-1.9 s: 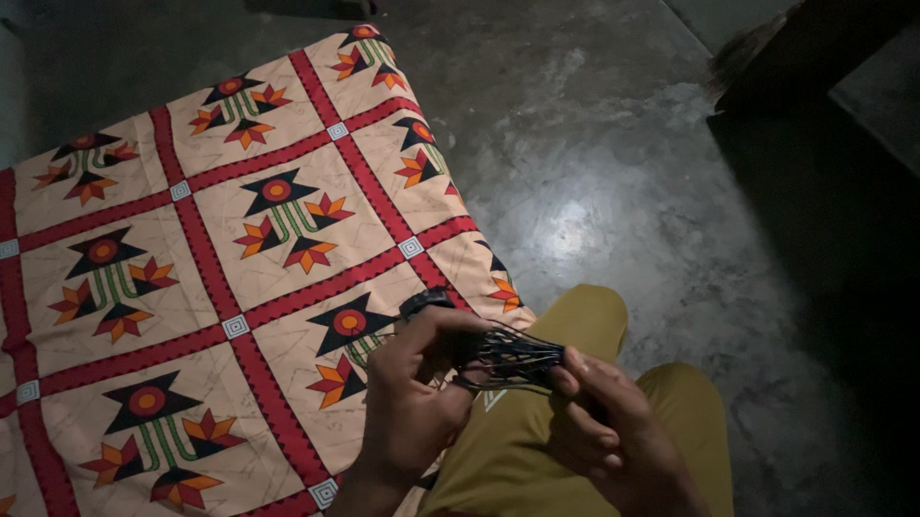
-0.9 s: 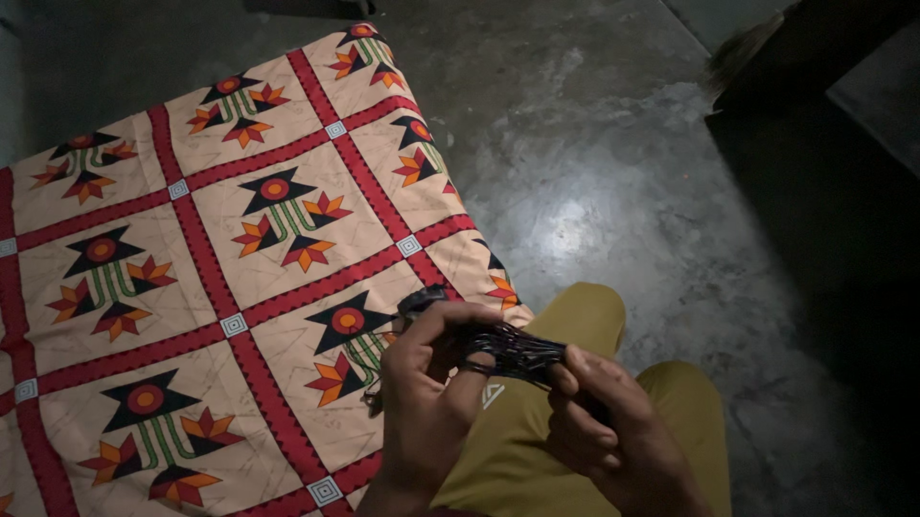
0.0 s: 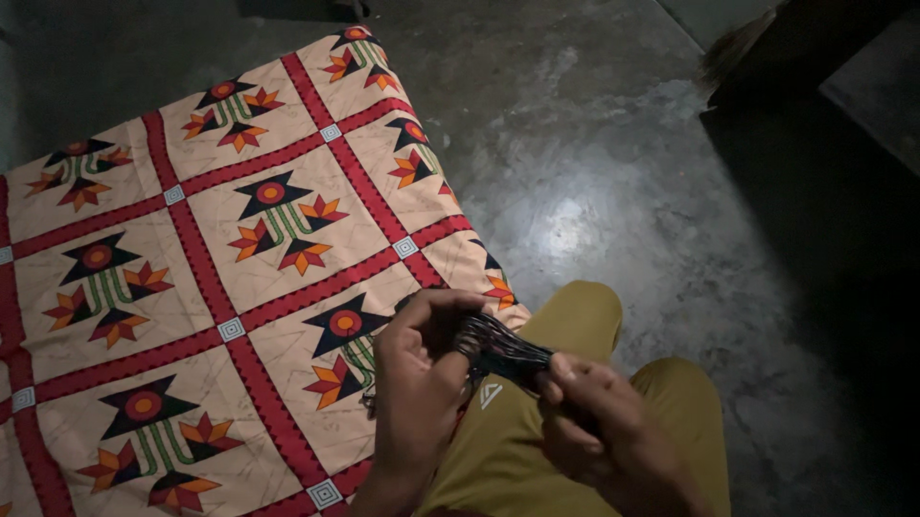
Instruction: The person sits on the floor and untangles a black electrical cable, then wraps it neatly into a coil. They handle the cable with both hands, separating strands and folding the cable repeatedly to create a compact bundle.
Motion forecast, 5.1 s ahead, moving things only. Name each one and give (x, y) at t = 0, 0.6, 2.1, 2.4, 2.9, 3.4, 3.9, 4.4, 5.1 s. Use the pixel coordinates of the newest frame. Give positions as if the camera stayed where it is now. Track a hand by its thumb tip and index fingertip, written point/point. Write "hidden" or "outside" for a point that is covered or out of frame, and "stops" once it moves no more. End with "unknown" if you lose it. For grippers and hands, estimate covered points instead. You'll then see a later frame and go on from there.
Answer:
black cable: (506, 352) (492, 349) (493, 356) (502, 345) (498, 341) (487, 330) (507, 331) (482, 321) (433, 259)
left hand: (470, 341)/(483, 304) (464, 333)/(469, 309) (448, 353)/(476, 321) (464, 358)/(480, 331) (480, 372)/(495, 318) (503, 398)/(479, 271) (488, 360)/(501, 333) (461, 352)/(494, 320) (452, 274)/(438, 269)
right hand: (563, 364)/(560, 400) (537, 371)/(530, 404) (535, 392)/(530, 404) (560, 364)/(542, 376) (544, 340)/(530, 359) (534, 329)/(525, 347) (520, 336)/(504, 348) (575, 315)/(571, 320) (515, 363)/(509, 390)

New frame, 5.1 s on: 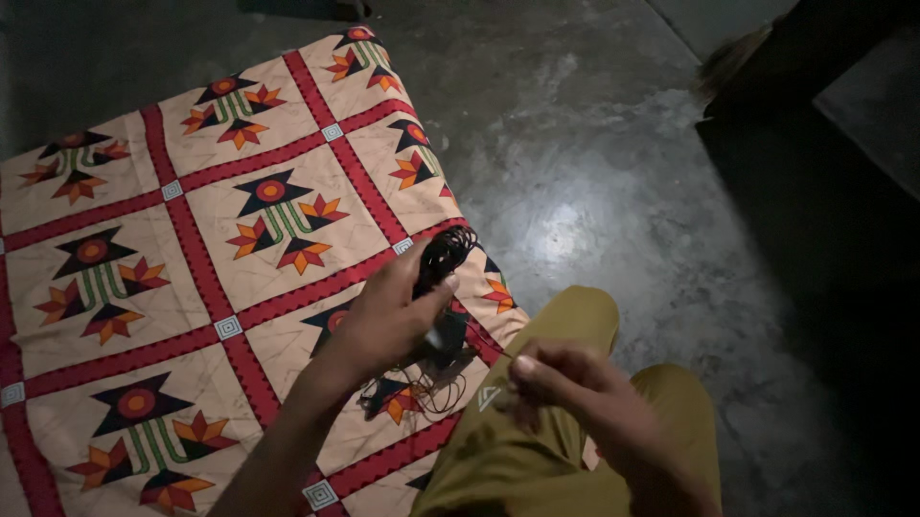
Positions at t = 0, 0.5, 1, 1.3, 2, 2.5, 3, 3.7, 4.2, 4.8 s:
black cable: (440, 263) (439, 273) (472, 311) (501, 337) (550, 412) (509, 366) (466, 304) (488, 303) (461, 287) (406, 268)
grey cable strap: hidden hidden hidden hidden (702, 181) (581, 257) (590, 291) (553, 305) (519, 286) (458, 251)
left hand: (458, 278)/(444, 273) (465, 287)/(447, 304) (508, 378)/(489, 312) (486, 372)/(487, 322) (528, 431)/(530, 406) (526, 399)/(501, 360) (520, 332)/(491, 334) (542, 330)/(528, 323) (505, 306)/(502, 297) (455, 267)/(450, 266)
right hand: (520, 368)/(513, 395) (638, 405)/(641, 415) (738, 418)/(716, 396) (753, 429)/(730, 410) (675, 187)/(651, 183) (577, 261)/(571, 249) (585, 294)/(584, 287) (556, 317)/(548, 307) (517, 329)/(513, 320) (594, 345)/(582, 353)

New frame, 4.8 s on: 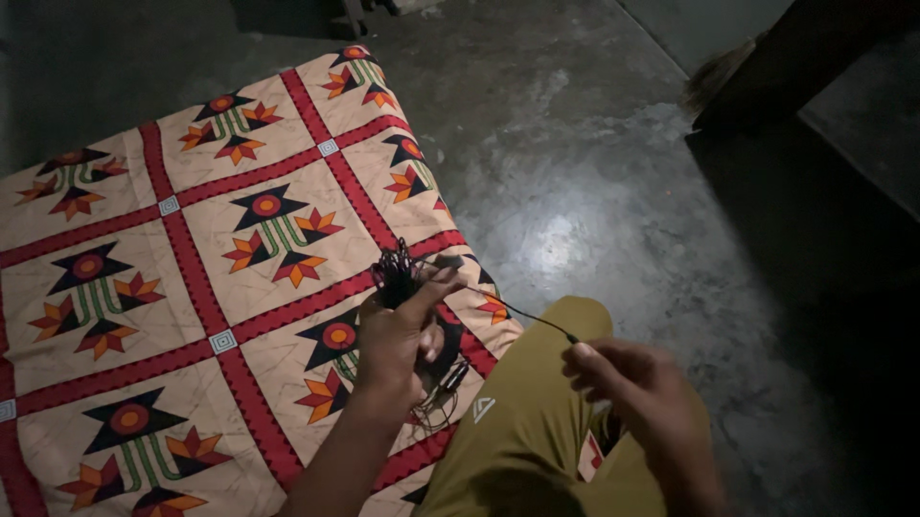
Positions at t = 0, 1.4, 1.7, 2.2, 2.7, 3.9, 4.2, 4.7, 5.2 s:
black cable: (397, 280) (495, 330) (504, 336) (507, 326) (511, 328) (578, 395) (555, 386) (524, 390) (500, 338)
grey cable strap: (447, 263) hidden hidden (529, 359) (519, 368) (569, 356) (549, 326) (554, 338) (586, 338)
left hand: (444, 278)/(440, 278) (522, 374)/(520, 351) (525, 394)/(526, 351) (517, 378)/(525, 345) (516, 367)/(524, 337) (549, 419)/(542, 400) (551, 423)/(531, 394) (536, 417)/(527, 374) (501, 352)/(499, 346)
right hand: (582, 354)/(571, 362) (514, 364)/(510, 340) (540, 367)/(529, 349) (554, 365)/(536, 345) (552, 384)/(552, 384) (566, 331)/(562, 329) (555, 321)/(550, 323) (561, 318)/(555, 311) (599, 349)/(589, 353)

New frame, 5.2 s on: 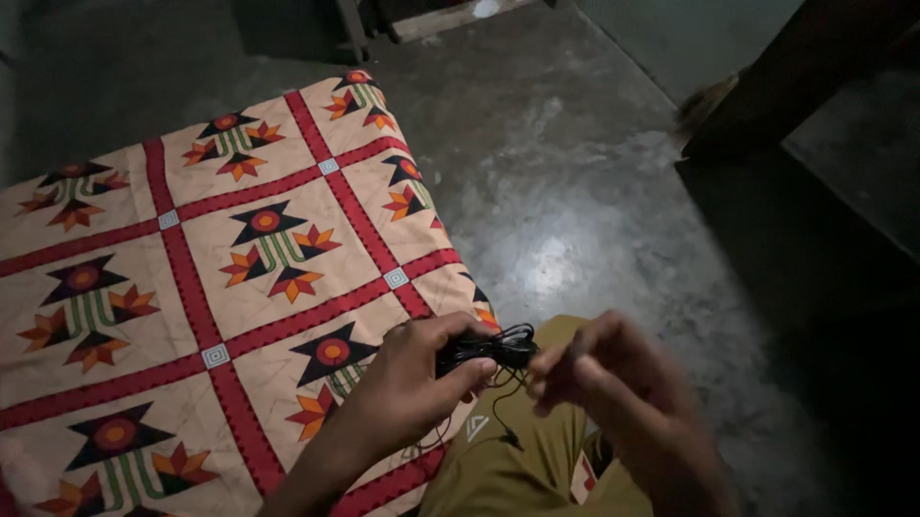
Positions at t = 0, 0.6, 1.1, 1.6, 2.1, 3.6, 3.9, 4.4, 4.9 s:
black cable: (493, 349) (515, 374) (532, 390) (542, 386) (516, 346) (513, 315) (530, 328) (536, 339) (544, 365)
grey cable strap: (575, 349) (530, 368) hidden hidden hidden (536, 340) (523, 367) (514, 375) (523, 375)
left hand: (494, 362)/(491, 357) (510, 381)/(504, 361) (536, 403)/(540, 343) (530, 389)/(550, 352) (511, 346)/(521, 321) (508, 325)/(517, 296) (507, 344)/(525, 315) (513, 346)/(533, 323) (518, 372)/(538, 346)
right hand: (587, 359)/(578, 364) (568, 385)/(558, 358) (539, 351)/(526, 348) (545, 354)/(514, 344) (545, 341)/(534, 327) (571, 402)/(566, 383) (527, 429)/(533, 410) (510, 412)/(516, 406) (520, 375)/(513, 379)

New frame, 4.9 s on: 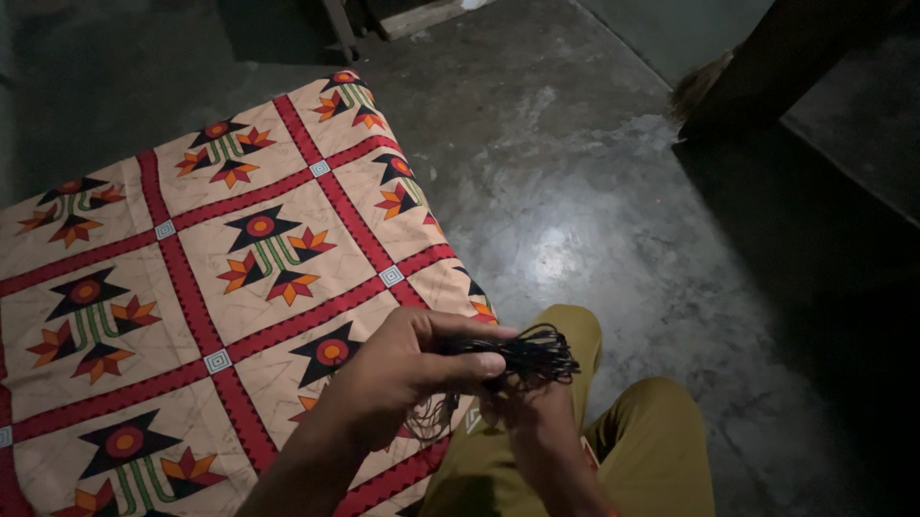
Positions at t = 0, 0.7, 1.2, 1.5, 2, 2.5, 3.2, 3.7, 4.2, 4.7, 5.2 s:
black cable: (520, 355) (514, 347) (504, 358) (495, 357) (469, 346) (494, 351) (508, 317) (538, 332) (542, 339) (540, 358) (555, 382)
grey cable strap: (509, 366) (508, 318) (487, 357) (479, 345) (486, 341) (517, 343) (516, 342) (514, 347) (519, 347) (516, 359) hidden
left hand: (494, 363)/(515, 336) (493, 361)/(509, 340) (482, 372)/(498, 355) (478, 375)/(491, 365) (476, 358)/(481, 338) (495, 358)/(491, 341) (498, 335)/(486, 326) (498, 355)/(493, 338) (507, 350)/(500, 340) (509, 368)/(521, 347) (533, 393)/(550, 367)
right hand: (505, 366)/(500, 370) (529, 337)/(515, 323) (469, 397)/(470, 407) (545, 382)/(548, 350) (504, 340)/(503, 341) (536, 332)/(526, 345) (540, 372)/(535, 383) (532, 385)/(518, 376) (526, 376)/(519, 354) (534, 377)/(522, 355) (637, 362)/(642, 340)

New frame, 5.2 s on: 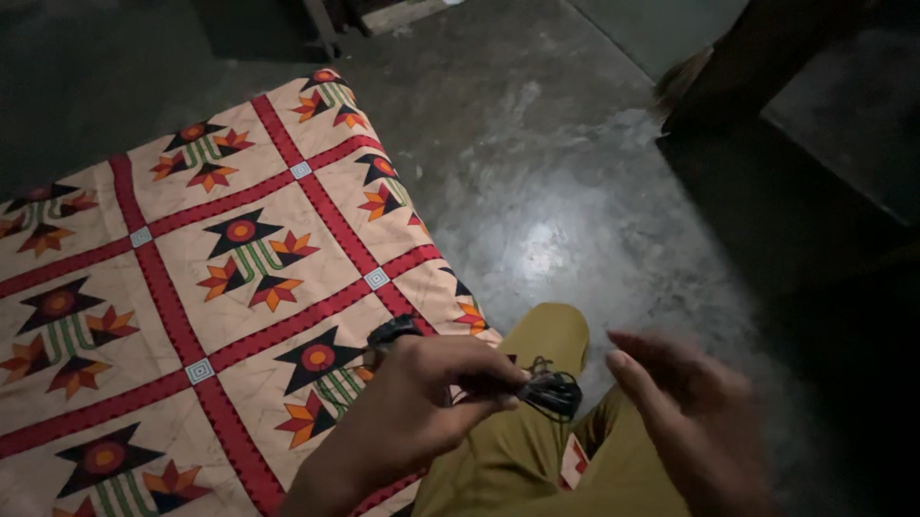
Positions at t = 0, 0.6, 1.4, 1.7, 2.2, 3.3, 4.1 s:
black cable: (535, 389) (537, 412) (496, 381) (495, 376) (498, 395) (514, 322) (509, 319)
left hand: (513, 401)/(529, 375) (515, 429)/(533, 397) (483, 391)/(504, 372) (494, 385)/(507, 363) (478, 387)/(482, 383) (427, 372)/(397, 325) (444, 356)/(408, 275)
right hand: (618, 363)/(624, 339) (534, 378)/(520, 384) (530, 374)/(532, 366) (538, 387)/(539, 367) (496, 415)/(500, 371) (522, 344)/(531, 318) (518, 343)/(526, 317)

